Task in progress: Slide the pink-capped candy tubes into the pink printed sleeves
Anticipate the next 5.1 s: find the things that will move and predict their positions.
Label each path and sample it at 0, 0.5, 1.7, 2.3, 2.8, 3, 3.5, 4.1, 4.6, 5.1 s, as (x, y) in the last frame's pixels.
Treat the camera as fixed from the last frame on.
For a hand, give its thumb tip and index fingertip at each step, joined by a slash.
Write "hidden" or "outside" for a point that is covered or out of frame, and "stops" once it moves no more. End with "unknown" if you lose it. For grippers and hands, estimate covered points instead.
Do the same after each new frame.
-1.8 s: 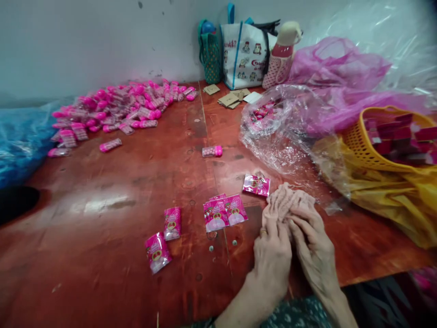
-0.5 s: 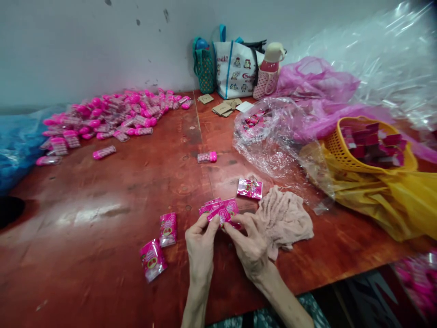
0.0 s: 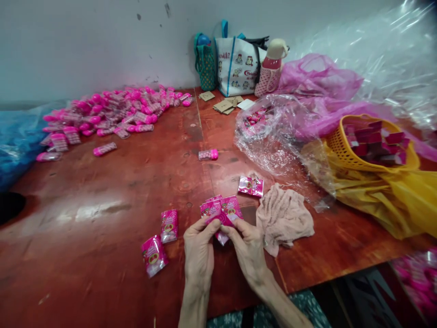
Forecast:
pink printed sleeve: (221, 228) (221, 223) (179, 226) (168, 218) (164, 216) (169, 214) (181, 212) (180, 202) (183, 197) (187, 197)
pink-capped candy tube: (208, 155) (208, 155) (208, 155) (207, 169) (204, 204) (200, 219) (207, 224) (209, 220) stops
left hand: (220, 220)/(216, 217) (219, 217)/(217, 217) (174, 220)/(168, 217) (163, 213)/(162, 215) (158, 212)/(158, 214) (165, 210)/(163, 211) (179, 207)/(172, 204) (191, 205)/(193, 206) (188, 206)/(197, 207) (196, 207)/(200, 205)
right hand: (224, 226)/(224, 238) (227, 222)/(224, 226) (208, 169)/(205, 173) (204, 175)/(204, 164) (195, 205)/(195, 199) (192, 222)/(191, 212) (202, 227)/(197, 217) (205, 224)/(203, 212) (207, 223)/(202, 209) (206, 224)/(201, 212)

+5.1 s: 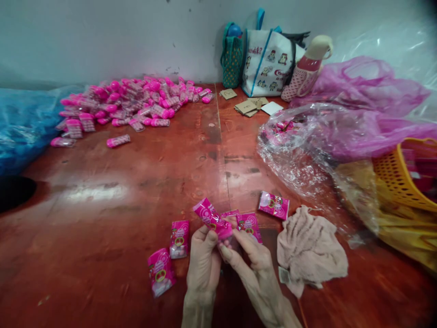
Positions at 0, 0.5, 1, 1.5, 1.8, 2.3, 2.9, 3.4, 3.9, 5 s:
pink printed sleeve: (208, 216) (214, 215) (219, 207) (247, 230) (252, 232) (251, 228) (219, 212) (214, 235) (222, 241) (226, 227)
pink-capped candy tube: (227, 237) (226, 239) (227, 232) (243, 263) (239, 263) (236, 261) (230, 243) (237, 270) (244, 278) (243, 262)
left hand: (217, 230)/(219, 224) (225, 227)/(227, 226) (230, 227)/(232, 228) (248, 246)/(255, 254) (243, 249)/(253, 258) (241, 241)/(246, 254) (229, 231)/(226, 228) (224, 256)/(225, 249) (235, 267)/(238, 255) (239, 247)/(244, 244)
right hand: (227, 249)/(221, 233) (229, 251)/(220, 239) (231, 241)/(226, 232) (249, 215)/(250, 215) (262, 223)/(268, 235) (253, 236)/(247, 223) (224, 253)/(224, 250) (238, 283)/(229, 267) (244, 296)/(236, 259) (242, 284)/(230, 259)

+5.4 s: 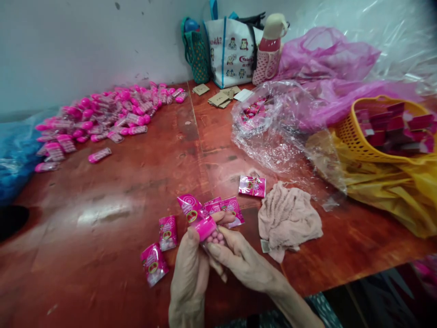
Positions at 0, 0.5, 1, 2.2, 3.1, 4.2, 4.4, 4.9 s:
pink printed sleeve: (193, 211) (192, 214) hidden (201, 205) (195, 214) (244, 224) (241, 220) (233, 210)
pink-capped candy tube: (211, 233) (211, 236) (207, 233) (211, 227) (213, 228) (224, 250) (224, 249) (220, 236)
left hand: (195, 225)/(217, 215) (207, 226)/(217, 227) unknown
right hand: (210, 245)/(210, 255) (208, 250)/(211, 261) (208, 242)/(207, 253) (213, 232)/(212, 243) (219, 231)/(217, 233) (228, 230)/(225, 233) (222, 236)/(222, 243) (225, 232)/(222, 241)

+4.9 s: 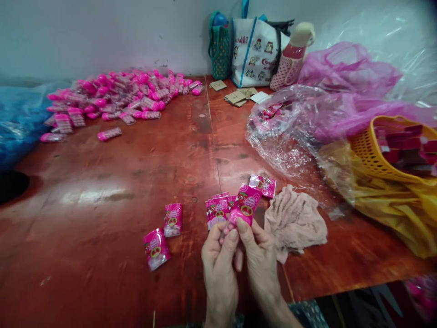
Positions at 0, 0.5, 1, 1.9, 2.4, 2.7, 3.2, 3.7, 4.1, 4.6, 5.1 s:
pink printed sleeve: (246, 204) (254, 207) (244, 197) (205, 203) (212, 210) (217, 213) (220, 216) (226, 218) (227, 224) (228, 227) (209, 225)
pink-capped candy tube: (232, 227) (236, 233) (237, 224) (225, 228) (235, 224) hidden hidden hidden hidden hidden (242, 226)
left hand: (234, 230)/(237, 231) (242, 236)/(243, 232) (239, 233)/(240, 222) (207, 205)/(209, 212) (213, 211)/(216, 213) (218, 214)/(220, 214) (213, 218)/(206, 208) (216, 220)/(211, 210) (214, 220)/(213, 218) (213, 224)/(214, 231) (196, 216)/(196, 219)
right hand: (237, 224)/(232, 233) (244, 215)/(236, 226) (239, 218)/(232, 216) (226, 230)/(217, 234) (231, 223)/(228, 208) (237, 221)/(229, 213) (231, 222)/(227, 209) (239, 221)/(229, 216) (239, 223)/(227, 217) (240, 226)/(226, 215) (262, 216)/(255, 200)

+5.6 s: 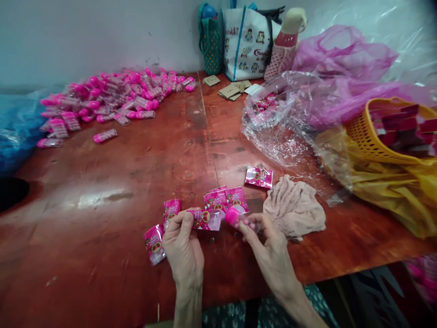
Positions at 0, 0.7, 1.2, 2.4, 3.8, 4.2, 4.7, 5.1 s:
pink printed sleeve: (205, 220) (212, 218) (210, 211) (207, 212) (232, 235) (223, 220) (225, 220) (227, 229)
pink-capped candy tube: (238, 220) (238, 226) (235, 225) (239, 210) (252, 204) stops
left hand: (191, 214)/(188, 216) (207, 209)/(201, 203) (216, 202)/(228, 204) (221, 201)/(236, 194) (227, 230)/(225, 225) (216, 214)/(216, 212) (219, 213)/(224, 213) (223, 224)/(227, 214)
right hand: (243, 224)/(244, 225) (241, 226)/(237, 226) (237, 226)/(233, 225) (242, 219)/(240, 200) (233, 225)/(239, 246) (239, 222)/(233, 212) (240, 221)/(234, 217) (234, 227)/(234, 229)

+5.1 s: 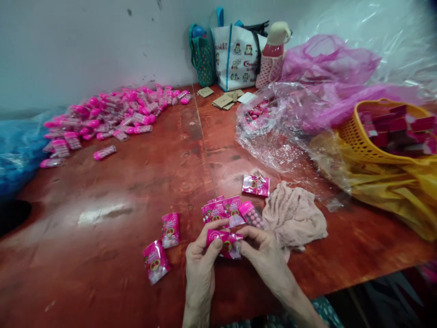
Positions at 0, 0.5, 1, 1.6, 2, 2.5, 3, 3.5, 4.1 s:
pink printed sleeve: (225, 243) (210, 237) (209, 232) (207, 229) (213, 233) (213, 234) (212, 231) (198, 224) (216, 213)
pink-capped candy tube: (251, 215) (251, 215) (243, 211) (235, 225) (237, 234) (238, 235) (236, 231) (225, 237) (242, 241)
left hand: (221, 238)/(224, 227) (202, 232)/(203, 230) (199, 227)/(198, 228) (199, 224)/(199, 223) (207, 225)/(210, 220) (208, 225)/(211, 220) (213, 226)/(212, 221) (204, 220)/(198, 213) (228, 230)/(231, 222)
right hand: (232, 240)/(232, 242) (246, 237)/(245, 217) (248, 224)/(247, 206) (241, 237)/(239, 217) (245, 243)/(237, 223) (249, 236)/(240, 224) (248, 232)/(239, 220) (233, 243)/(230, 229) (248, 255)/(240, 251)

